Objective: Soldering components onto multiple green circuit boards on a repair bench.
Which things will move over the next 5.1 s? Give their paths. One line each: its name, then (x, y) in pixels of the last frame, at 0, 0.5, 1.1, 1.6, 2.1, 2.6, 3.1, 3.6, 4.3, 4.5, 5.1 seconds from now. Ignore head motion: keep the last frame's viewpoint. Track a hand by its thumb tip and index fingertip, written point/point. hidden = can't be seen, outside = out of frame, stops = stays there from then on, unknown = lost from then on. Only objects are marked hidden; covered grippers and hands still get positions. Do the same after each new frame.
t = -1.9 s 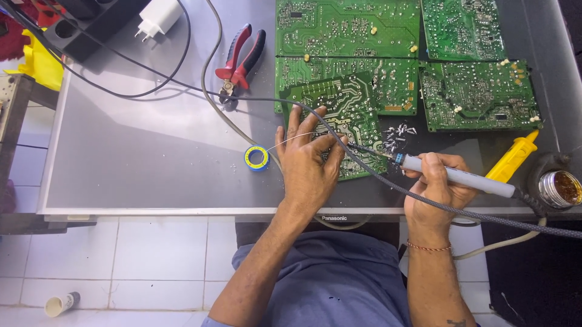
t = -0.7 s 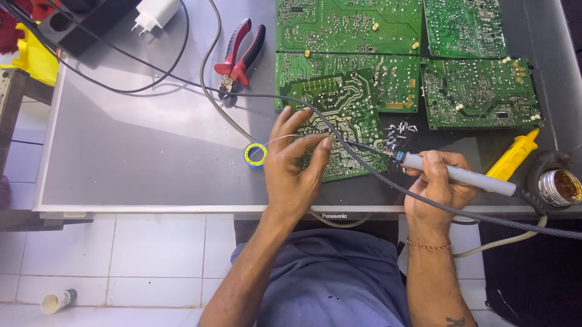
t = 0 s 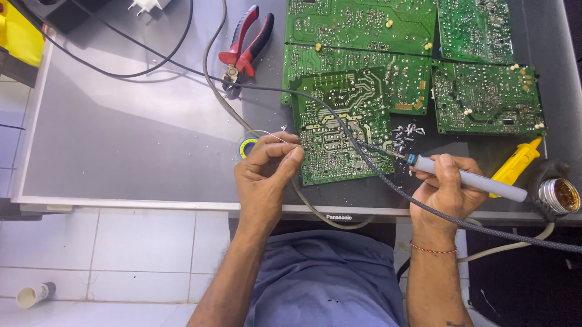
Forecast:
grey soldering iron: (456, 175) (455, 174) (458, 175) (458, 176) (459, 175) (460, 175) (458, 176) (458, 175) (466, 189) (460, 189) (456, 188)
thin solder wire: (272, 135) (275, 132) (286, 142) (310, 132) (295, 134) (274, 179) (258, 190) (306, 135) (306, 153) stops
blue and yellow solder spool: (249, 149) (249, 149) (249, 149) (249, 149) (249, 149) (257, 151) (242, 156) (269, 156) stops
left hand: (299, 152)/(300, 154) (293, 143)/(295, 154) (310, 147)/(306, 136) (343, 141)/(334, 139) (312, 139)/(311, 143) (276, 187)/(266, 177) (268, 201)/(246, 190) (340, 144)/(336, 141) (348, 153)/(347, 150) (348, 150)/(347, 147) (341, 147)/(341, 144)
right hand: (444, 159)/(442, 164) (444, 158)/(443, 165) (446, 159)/(441, 165) (446, 159)/(442, 166) (447, 160)/(445, 163) (448, 160)/(443, 165) (447, 161)/(443, 165) (444, 160)/(444, 165) (457, 178)/(453, 181) (448, 176)/(443, 181) (444, 176)/(442, 178)

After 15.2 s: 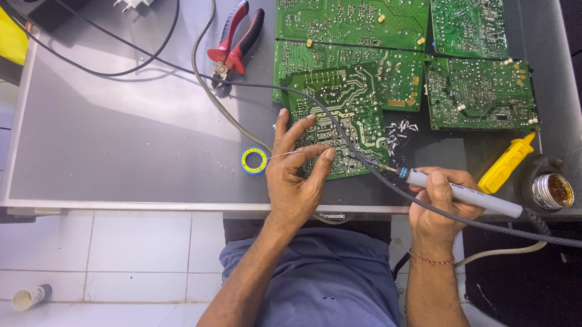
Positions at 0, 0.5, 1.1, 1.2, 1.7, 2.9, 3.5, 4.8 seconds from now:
grey soldering iron: (448, 189) (447, 192) (441, 190) (441, 190) (441, 190) (441, 190) (467, 194) (458, 197)
thin solder wire: (293, 152) (287, 151) (289, 150) (289, 151) (291, 151) (289, 151) (295, 152) (316, 159)
left hand: (331, 150)/(333, 147) (323, 148)/(327, 145) (325, 148)/(327, 147) (325, 148)/(328, 147) (326, 149)/(329, 145) (325, 149)/(328, 145) (331, 151)/(333, 147) (357, 156)/(357, 152)
right hand: (435, 174)/(433, 176) (433, 178)/(433, 179) (426, 178)/(426, 177) (426, 178)/(425, 176) (427, 179)/(426, 177) (428, 175)/(429, 176) (456, 181)/(448, 181) (443, 184)/(444, 185)

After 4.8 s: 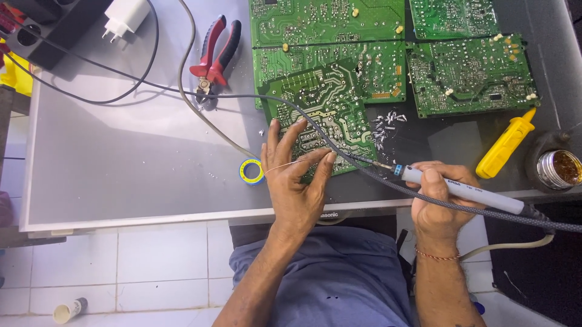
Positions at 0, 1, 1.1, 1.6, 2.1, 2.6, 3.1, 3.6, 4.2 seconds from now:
grey soldering iron: (446, 185) (445, 185) (445, 184) (447, 178) (447, 178) (447, 178) (443, 191) (442, 199) (439, 199)
right hand: (429, 174)/(430, 174) (429, 172)/(428, 174) (431, 170)/(426, 170) (434, 162)/(429, 166) (432, 162)/(429, 167) (432, 163)/(428, 167) (423, 175)/(428, 180) (416, 176)/(423, 182) (416, 179)/(422, 183)

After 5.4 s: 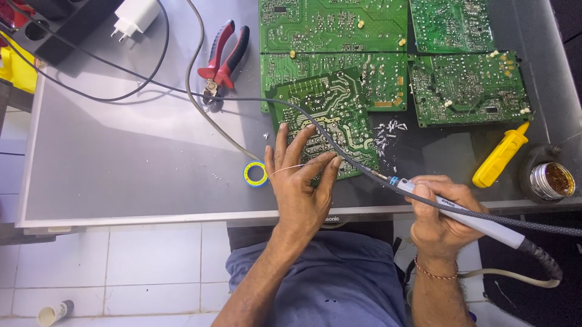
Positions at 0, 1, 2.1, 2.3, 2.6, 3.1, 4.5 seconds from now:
grey soldering iron: (441, 204) (443, 198) (441, 194) stops
right hand: (420, 186)/(423, 190) (426, 180)/(429, 185) (426, 176)/(427, 179) stops

